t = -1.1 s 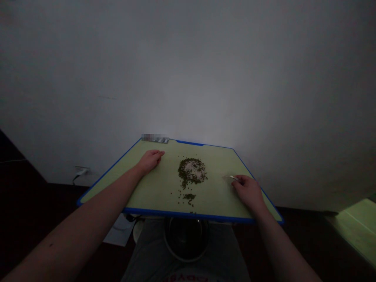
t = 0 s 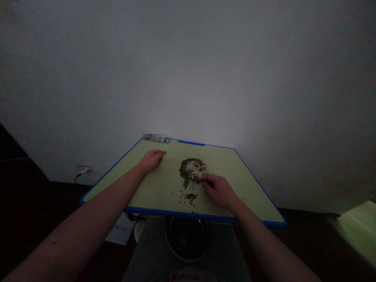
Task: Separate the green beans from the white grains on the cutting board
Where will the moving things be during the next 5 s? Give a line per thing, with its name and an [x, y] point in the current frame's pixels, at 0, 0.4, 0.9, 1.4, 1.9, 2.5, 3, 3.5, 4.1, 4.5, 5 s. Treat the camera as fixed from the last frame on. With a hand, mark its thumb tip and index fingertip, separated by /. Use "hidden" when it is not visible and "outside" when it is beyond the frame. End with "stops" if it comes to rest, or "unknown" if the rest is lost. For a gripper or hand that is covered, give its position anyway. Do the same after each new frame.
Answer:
clear plastic scraper: [199, 183] [198, 191] [199, 195] [199, 196] [200, 197] [203, 188] [201, 194] [215, 185] [198, 181] [197, 181] [193, 183]
right hand: [205, 184]/[199, 181] [208, 190]/[201, 186] [209, 194]/[202, 191] [209, 196]/[202, 191] [210, 197]/[204, 192] [212, 189]/[206, 185] [211, 193]/[204, 189] [222, 187]/[219, 182] [206, 183]/[201, 180] [203, 181]/[198, 179] [203, 183]/[196, 181]

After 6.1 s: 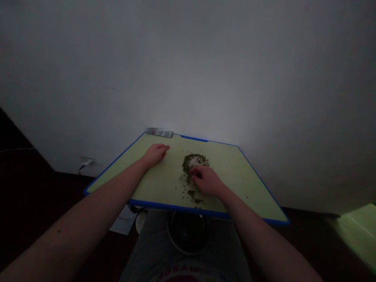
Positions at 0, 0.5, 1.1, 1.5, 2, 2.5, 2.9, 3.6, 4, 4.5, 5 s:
clear plastic scraper: [186, 178] [192, 174] [185, 177] [182, 177] [181, 178] [183, 178] [183, 179] [194, 182] [195, 184] [194, 183] [191, 182]
right hand: [194, 177]/[189, 175] [199, 174]/[195, 173] [193, 175]/[188, 173] [190, 175]/[185, 173] [190, 178]/[186, 175] [191, 177]/[187, 174] [191, 178]/[186, 175] [202, 182]/[198, 178] [203, 184]/[199, 180] [201, 182]/[197, 178] [198, 181]/[194, 178]

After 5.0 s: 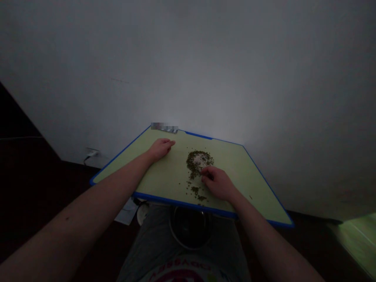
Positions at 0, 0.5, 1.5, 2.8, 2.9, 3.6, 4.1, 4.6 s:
clear plastic scraper: [197, 179] [194, 177] [167, 186] [192, 179] [191, 176] [184, 195] [196, 186] [215, 186]
right hand: [204, 178]/[200, 175] [202, 175]/[198, 172] [172, 181]/[166, 184] [201, 177]/[196, 175] [199, 175]/[193, 173] [188, 190]/[181, 194] [205, 183]/[198, 181] [223, 188]/[219, 184]

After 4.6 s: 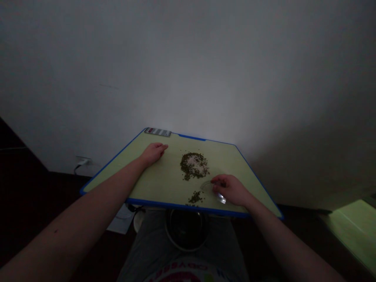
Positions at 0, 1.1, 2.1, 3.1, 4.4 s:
clear plastic scraper: [207, 186] [206, 200] [206, 196] [205, 193] [207, 199]
right hand: [214, 187]/[211, 184] [215, 199]/[209, 197] [216, 196]/[210, 191] [214, 193]/[209, 188] [216, 196]/[210, 193]

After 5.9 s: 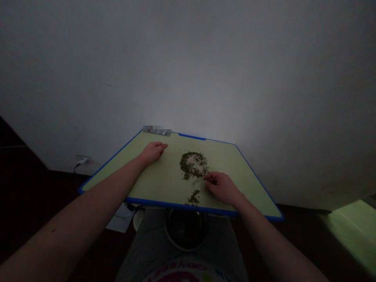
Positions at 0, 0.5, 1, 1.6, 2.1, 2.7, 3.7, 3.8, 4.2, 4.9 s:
clear plastic scraper: [199, 183] [208, 192] [202, 187] [198, 186] [201, 190] [202, 195] [214, 189] [215, 188] [207, 188] [213, 183]
right hand: [207, 183]/[204, 180] [218, 192]/[213, 189] [211, 186]/[205, 184] [208, 184]/[202, 183] [211, 187]/[205, 186] [211, 194]/[206, 192] [221, 192]/[217, 188] [223, 191]/[220, 187] [214, 193]/[210, 187] [221, 186]/[217, 182]

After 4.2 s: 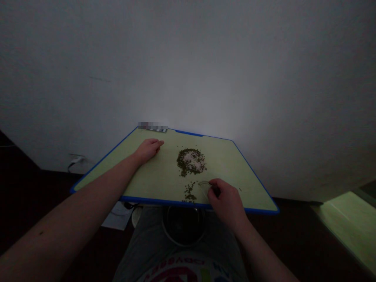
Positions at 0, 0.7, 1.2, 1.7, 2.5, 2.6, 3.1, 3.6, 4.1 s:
clear plastic scraper: [204, 185] [210, 180] [220, 167] [212, 169] [202, 187] [202, 191] [203, 194] [197, 191] [198, 190]
right hand: [211, 189]/[207, 184] [218, 183]/[214, 178] [225, 169]/[223, 166] [220, 171]/[217, 167] [211, 188]/[206, 183] [211, 189]/[206, 185] [211, 192]/[205, 187] [207, 190]/[200, 187] [207, 188]/[200, 184]

